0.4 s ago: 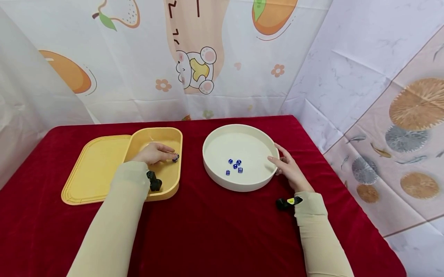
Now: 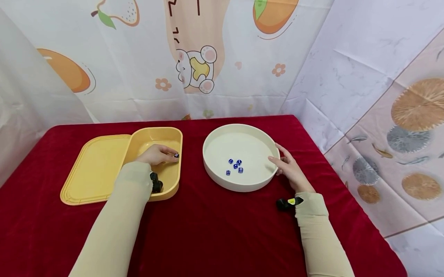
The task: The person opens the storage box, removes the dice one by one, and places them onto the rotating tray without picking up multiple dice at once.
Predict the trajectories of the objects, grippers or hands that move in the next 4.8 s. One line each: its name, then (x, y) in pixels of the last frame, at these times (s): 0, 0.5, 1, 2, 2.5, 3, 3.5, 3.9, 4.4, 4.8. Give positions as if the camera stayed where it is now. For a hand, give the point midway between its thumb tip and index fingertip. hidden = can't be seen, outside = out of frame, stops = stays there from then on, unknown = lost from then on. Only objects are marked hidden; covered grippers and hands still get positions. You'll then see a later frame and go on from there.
blue die with white pips: (177, 155) (177, 155) (177, 155) (176, 148) (179, 129) (199, 130) (220, 131) (230, 137) (234, 143) (238, 147)
left hand: (175, 158) (175, 158) (174, 156) (170, 148) (175, 129) (194, 124) (218, 132) (229, 137) (232, 143) (237, 149)

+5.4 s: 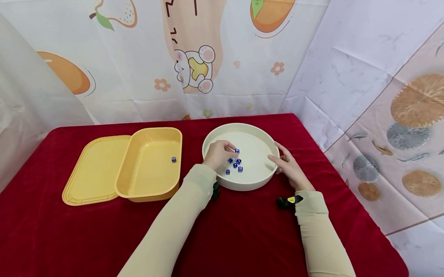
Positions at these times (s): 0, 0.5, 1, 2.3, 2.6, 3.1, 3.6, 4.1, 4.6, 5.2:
left hand: (236, 153) (234, 154) (234, 155) (230, 139) (224, 129) (207, 119) (185, 121) (174, 131) (170, 145) (171, 156)

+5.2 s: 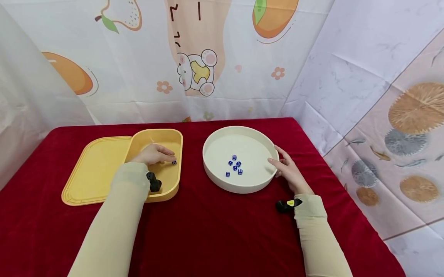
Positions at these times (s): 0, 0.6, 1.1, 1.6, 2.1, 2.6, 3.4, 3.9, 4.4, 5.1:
blue die with white pips: (174, 162) (174, 161) (174, 160) (175, 157) (174, 152) (174, 148) (183, 130) (201, 129) (215, 138) (228, 145)
left hand: (172, 158) (173, 162) (173, 163) (172, 159) (172, 159) (173, 150) (182, 131) (200, 131) (214, 139) (228, 147)

